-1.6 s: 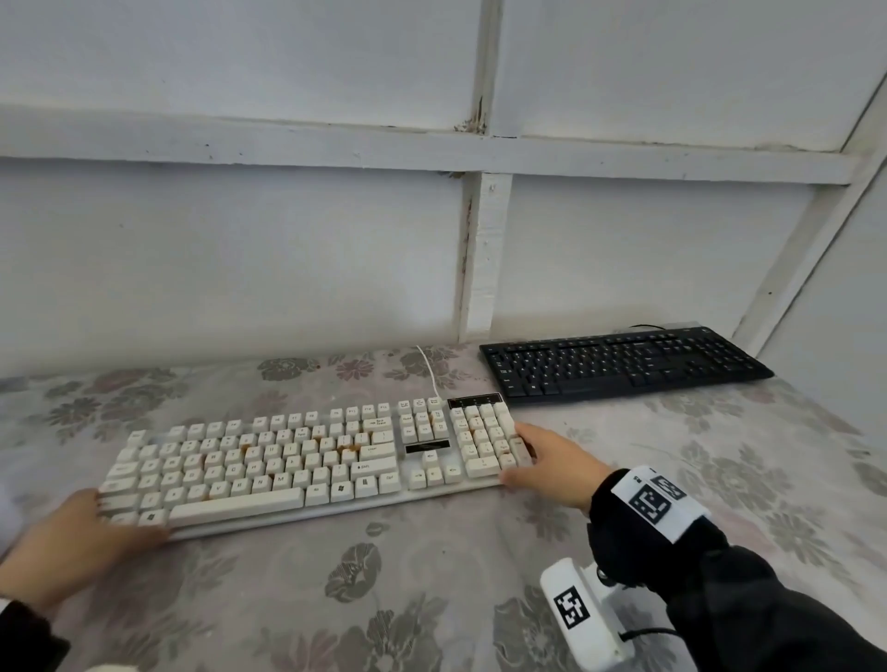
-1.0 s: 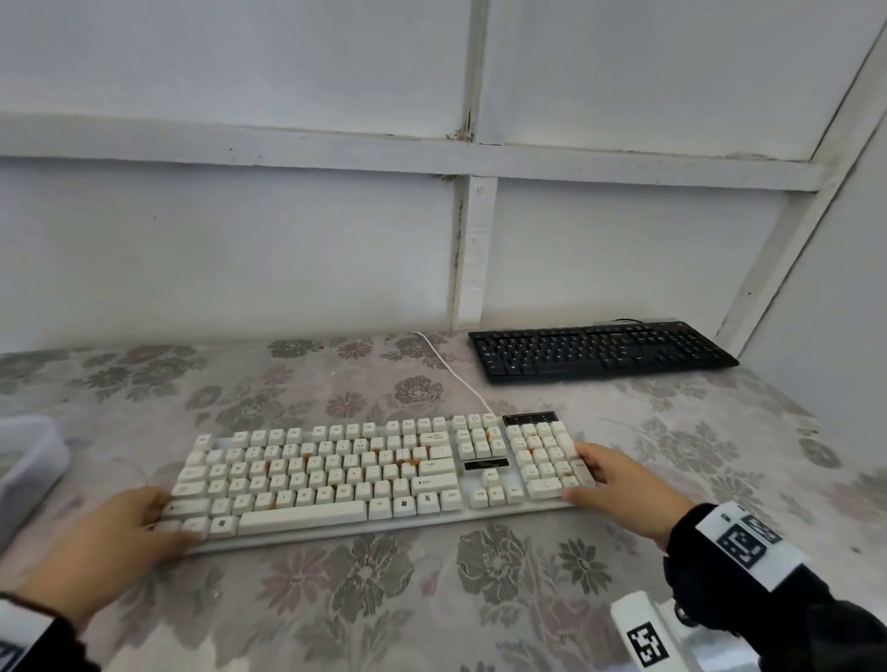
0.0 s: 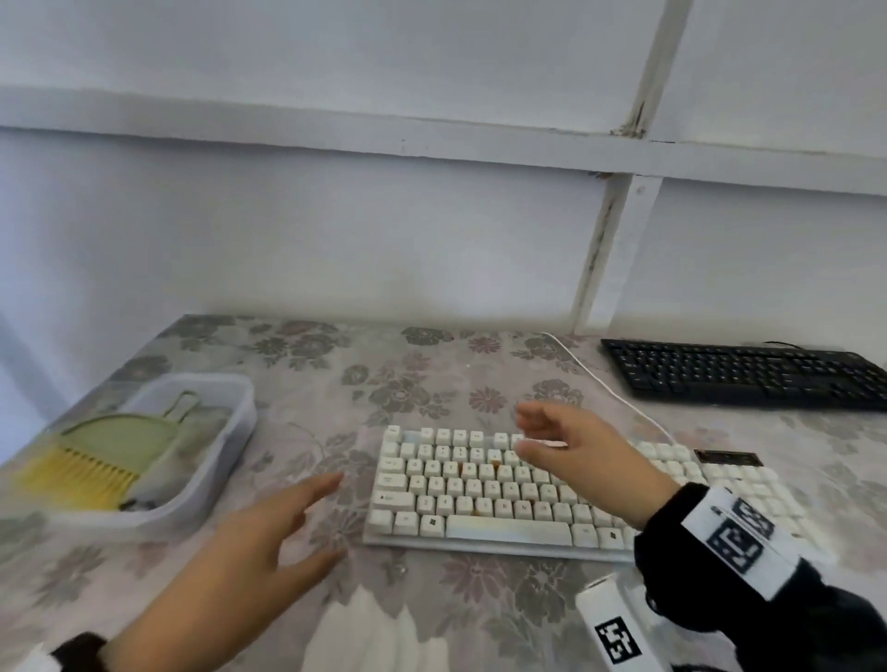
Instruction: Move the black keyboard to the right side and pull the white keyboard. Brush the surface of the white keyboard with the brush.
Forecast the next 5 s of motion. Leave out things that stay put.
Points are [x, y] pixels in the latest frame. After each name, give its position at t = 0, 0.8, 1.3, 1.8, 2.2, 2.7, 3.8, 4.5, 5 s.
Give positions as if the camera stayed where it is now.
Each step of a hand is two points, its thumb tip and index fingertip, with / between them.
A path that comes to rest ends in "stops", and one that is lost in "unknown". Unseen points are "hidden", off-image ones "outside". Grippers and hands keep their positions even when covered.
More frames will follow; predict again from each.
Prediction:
green hand brush with yellow bristles: [104, 453] [68, 446] [61, 443] [66, 342] [303, 331] [697, 417] [872, 430] outside outside
left hand: [354, 554]/[356, 474] [31, 553]/[56, 421] [25, 536]/[54, 414] [33, 466]/outside [186, 433]/[134, 311] [437, 563]/[415, 420] [414, 575]/[414, 458] [417, 555]/[410, 429] [399, 549]/[387, 446]
right hand: [509, 442]/[507, 404] [149, 426]/[157, 393] [147, 415]/[138, 397] [173, 338]/[174, 307] [375, 324]/[384, 297] [722, 403]/[731, 389] outside/[852, 396] outside outside

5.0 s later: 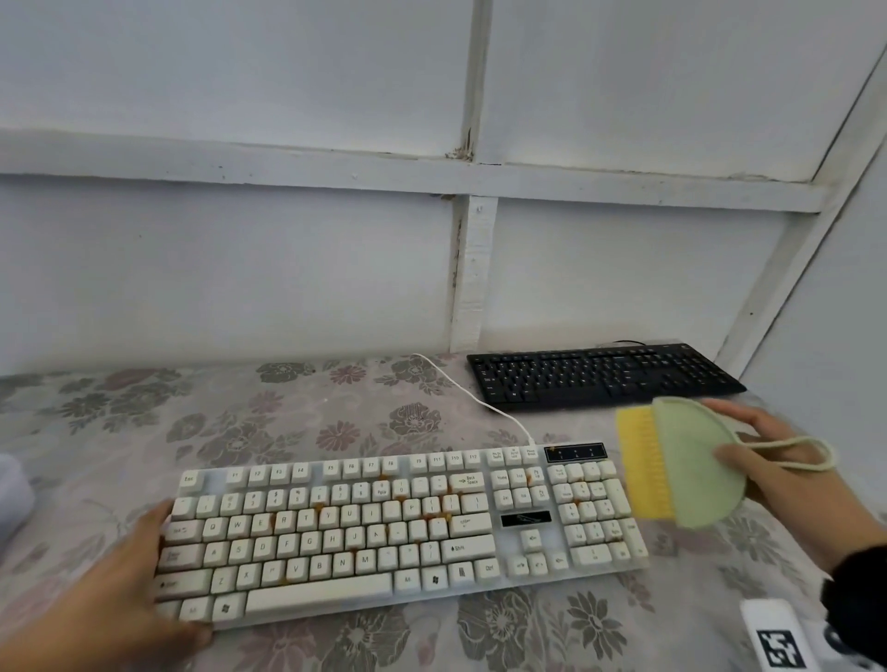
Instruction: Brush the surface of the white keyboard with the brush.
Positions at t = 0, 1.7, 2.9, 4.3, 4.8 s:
green hand brush with yellow bristles: [685, 461] [655, 507] [643, 510] [611, 492] [614, 497]
left hand: [214, 631]/[206, 509] [212, 653]/[195, 511] [205, 649]/[201, 502] [216, 629]/[209, 505] [212, 635]/[205, 501]
right hand: [715, 450]/[697, 407] [663, 486]/[638, 451] [651, 468]/[624, 440] [621, 467]/[602, 437] [622, 470]/[600, 438]

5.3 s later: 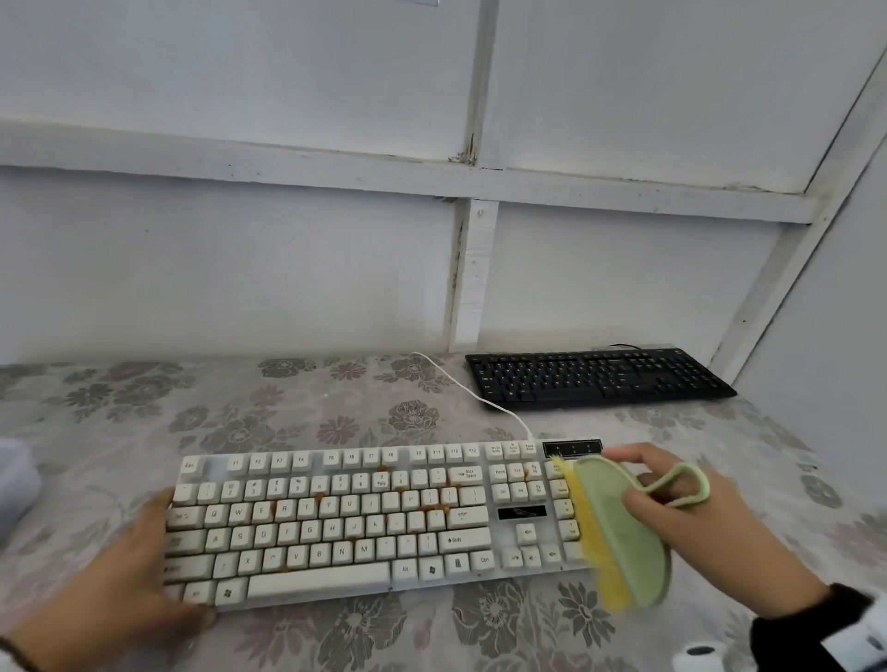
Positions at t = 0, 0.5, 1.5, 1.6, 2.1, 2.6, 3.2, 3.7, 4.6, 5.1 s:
green hand brush with yellow bristles: [619, 529] [571, 481] [591, 498] [579, 441] [567, 438] [565, 492] [548, 508] [543, 530] [515, 504] [520, 524]
left hand: [210, 638]/[211, 498] [216, 621]/[202, 492] [220, 626]/[210, 495] [212, 629]/[214, 475] [211, 628]/[202, 499] [211, 622]/[200, 489] [212, 626]/[201, 493] [210, 634]/[198, 491] [210, 627]/[196, 494] [211, 626]/[193, 491]
right hand: [617, 492]/[592, 471] [580, 459]/[560, 427] [600, 458]/[578, 434] [596, 423]/[582, 385] [583, 418]/[568, 381] [577, 464]/[555, 432] [552, 469]/[528, 450] [548, 492]/[523, 468] [520, 474]/[499, 447] [523, 483]/[501, 460]

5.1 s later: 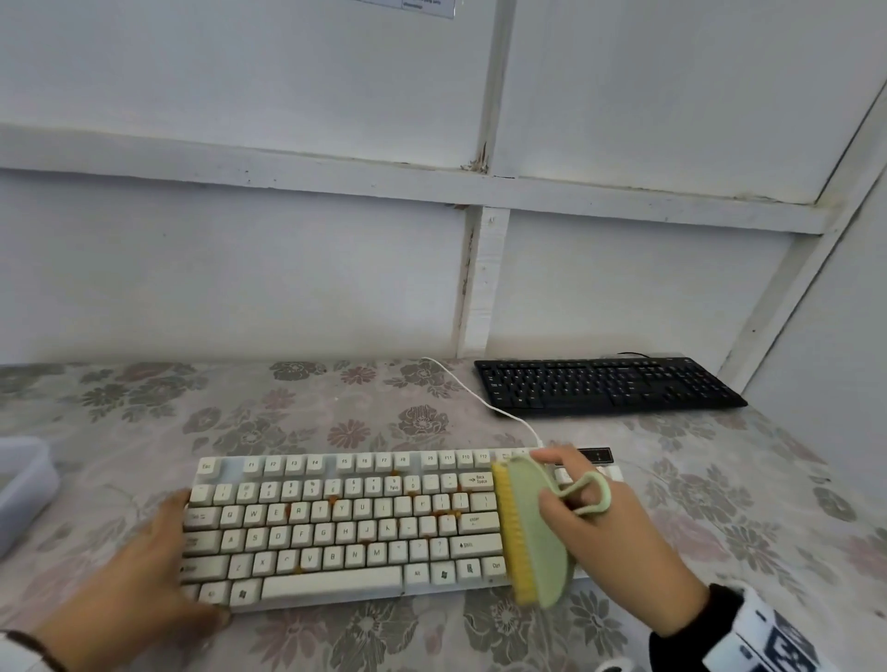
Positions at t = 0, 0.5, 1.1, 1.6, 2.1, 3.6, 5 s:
green hand brush with yellow bristles: [534, 531] [541, 535] [508, 524] [512, 543] [517, 572] [486, 531] [474, 509]
right hand: [537, 490]/[515, 466] [542, 476]/[520, 459] [513, 473]/[495, 460] [516, 487]/[494, 469] [516, 506]/[492, 487] [490, 497]/[474, 472] [486, 473]/[468, 448]

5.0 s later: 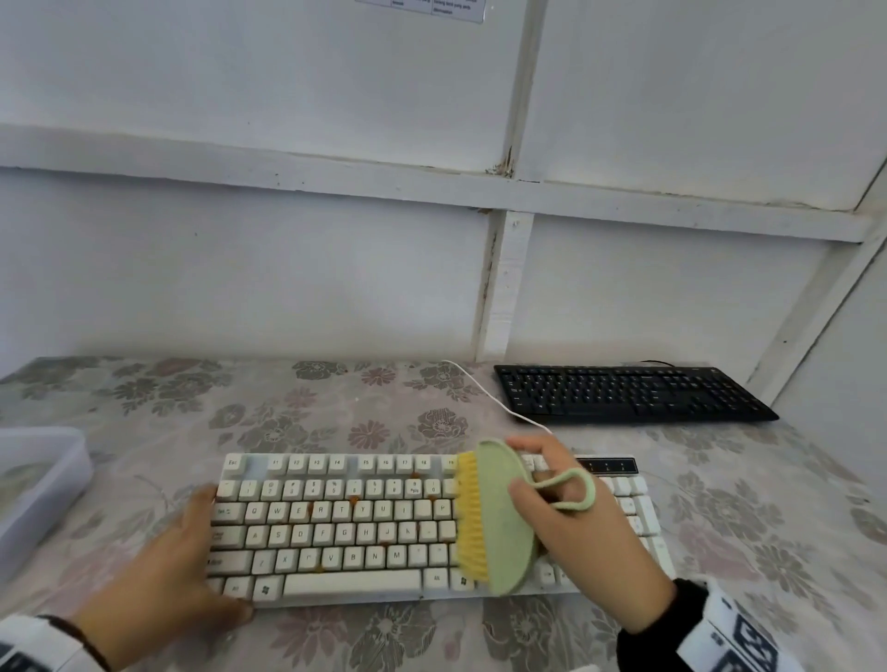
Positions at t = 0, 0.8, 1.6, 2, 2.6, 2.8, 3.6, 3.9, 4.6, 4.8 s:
green hand brush with yellow bristles: [498, 515] [484, 551] [477, 570] [488, 445] [461, 489] [459, 548] [467, 472] [475, 453] [443, 470] [444, 538]
right hand: [509, 480]/[492, 454] [492, 486]/[470, 468] [483, 514]/[462, 494] [512, 423]/[515, 388] [476, 453]/[464, 430] [464, 490]/[446, 475] [494, 439]/[488, 412] [504, 424]/[502, 396] [461, 439]/[451, 417] [451, 475]/[433, 465]

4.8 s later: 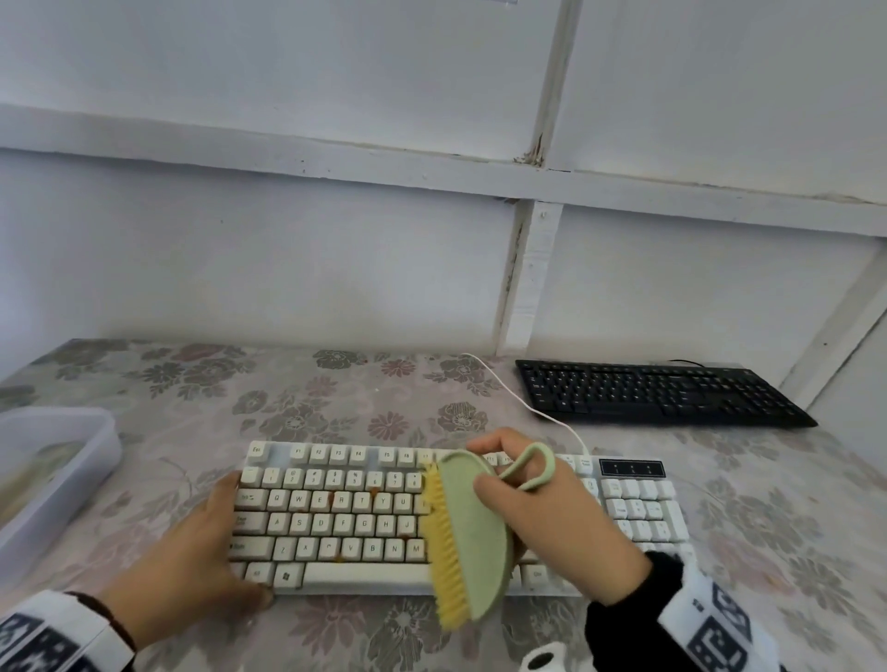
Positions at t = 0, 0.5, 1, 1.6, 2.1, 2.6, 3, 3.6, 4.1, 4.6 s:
green hand brush with yellow bristles: [467, 538] [472, 534] [449, 548] [453, 477] [430, 465] [426, 494] [425, 503] [399, 518] [402, 529] [392, 476]
right hand: [475, 472]/[457, 462] [480, 466]/[462, 454] [458, 478]/[441, 462] [470, 444]/[460, 422] [444, 437]/[436, 409] [442, 459]/[432, 432] [439, 463]/[431, 441] [408, 477]/[399, 452] [416, 467]/[403, 454] [414, 438]/[406, 414]

